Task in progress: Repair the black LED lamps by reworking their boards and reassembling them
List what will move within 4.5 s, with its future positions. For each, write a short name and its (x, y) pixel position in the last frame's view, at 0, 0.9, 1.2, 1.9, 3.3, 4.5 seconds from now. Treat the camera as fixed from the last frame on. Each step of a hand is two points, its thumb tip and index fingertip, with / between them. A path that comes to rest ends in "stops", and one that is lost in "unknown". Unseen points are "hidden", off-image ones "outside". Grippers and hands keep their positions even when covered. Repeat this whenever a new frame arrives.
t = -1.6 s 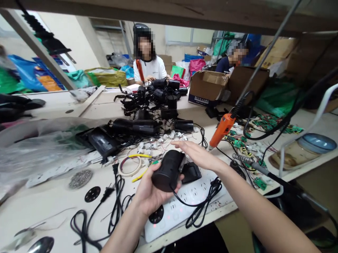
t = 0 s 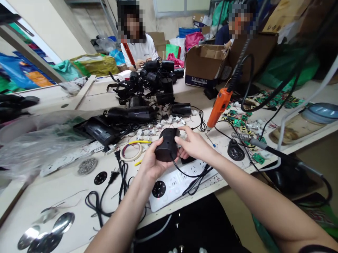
black LED lamp with cord: (167, 145) (167, 152) (167, 154) (169, 153) (167, 153) (166, 153)
orange electric screwdriver: (219, 108) (219, 108) (217, 102) (183, 133) (192, 118) (168, 129)
left hand: (164, 140)/(170, 139) (170, 153)/(163, 149) (171, 155)/(159, 145) (169, 155)/(164, 141) (168, 155)/(163, 142) (168, 156)/(162, 144)
right hand: (173, 138)/(176, 130) (228, 118)/(250, 105) (206, 107)/(211, 102) (204, 128)/(165, 131) (219, 116)/(176, 121) (183, 127)/(169, 127)

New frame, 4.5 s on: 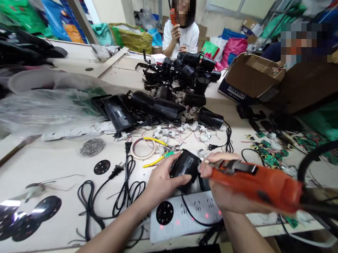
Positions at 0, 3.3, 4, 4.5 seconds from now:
black LED lamp with cord: (185, 169) (188, 171) (231, 227) (241, 231)
orange electric screwdriver: (254, 183) hidden (292, 153) (292, 153)
left hand: (189, 175)/(182, 155) (193, 179)/(180, 154) (232, 242)/(218, 191) outside/(224, 196)

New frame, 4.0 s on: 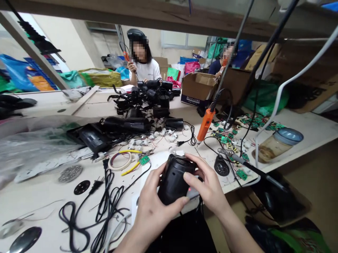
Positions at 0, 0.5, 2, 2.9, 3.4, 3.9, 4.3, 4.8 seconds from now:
black LED lamp with cord: (176, 181) (184, 182) (186, 228) (210, 222) (209, 221) stops
left hand: (182, 192)/(168, 163) (193, 196)/(176, 167) (193, 225)/(181, 202) (210, 208)/(214, 215) (208, 209)/(212, 215) (207, 209)/(212, 215) (205, 207)/(210, 212) (205, 208)/(210, 212)
right hand: (184, 173)/(184, 155) (194, 163)/(191, 161) (217, 185)/(209, 174) (204, 182)/(202, 177) (205, 184)/(205, 177) (205, 184)/(201, 176) stops

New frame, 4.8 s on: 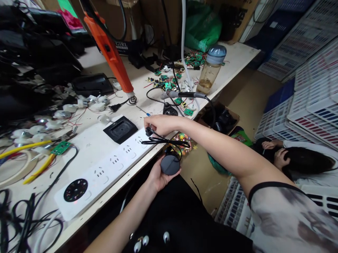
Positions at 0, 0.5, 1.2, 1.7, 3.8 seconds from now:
black LED lamp with cord: (170, 163) (169, 162) (167, 162) (168, 162) (178, 174)
left hand: (166, 156)/(171, 157) (164, 157)/(170, 156) (163, 157)/(168, 155) (163, 157)/(168, 155) (179, 172)/(176, 163)
right hand: (154, 137)/(147, 131) (154, 137)/(146, 131) (154, 137)/(147, 131) (154, 137)/(146, 131) (189, 156)/(191, 158)

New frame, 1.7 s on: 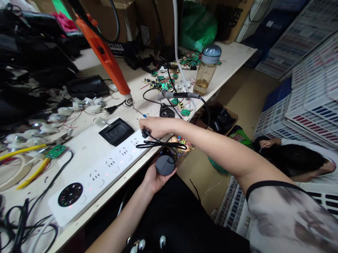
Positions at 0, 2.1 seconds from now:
black LED lamp with cord: (165, 163) (175, 175)
left hand: (160, 158)/(166, 156) (176, 173)/(174, 164)
right hand: (150, 138)/(143, 133) (186, 157)/(189, 158)

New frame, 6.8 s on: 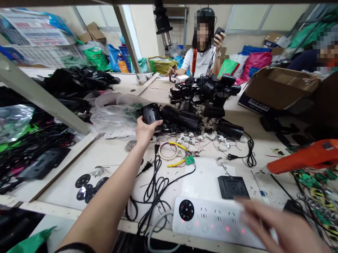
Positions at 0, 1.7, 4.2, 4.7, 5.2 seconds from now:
black LED lamp with cord: (152, 114) (156, 122) stops
orange electric screwdriver: (304, 157) (304, 157) (304, 157) (304, 157) (314, 156)
black LED lamp with cord: (189, 120) (207, 172) (203, 177) stops
left hand: (162, 121)/(146, 116) (157, 212)/(157, 192) unknown
right hand: (237, 194)/(234, 185) (217, 177)/(207, 161) (244, 188)/(239, 181) (306, 201)/(323, 193) (292, 160)/(295, 139)

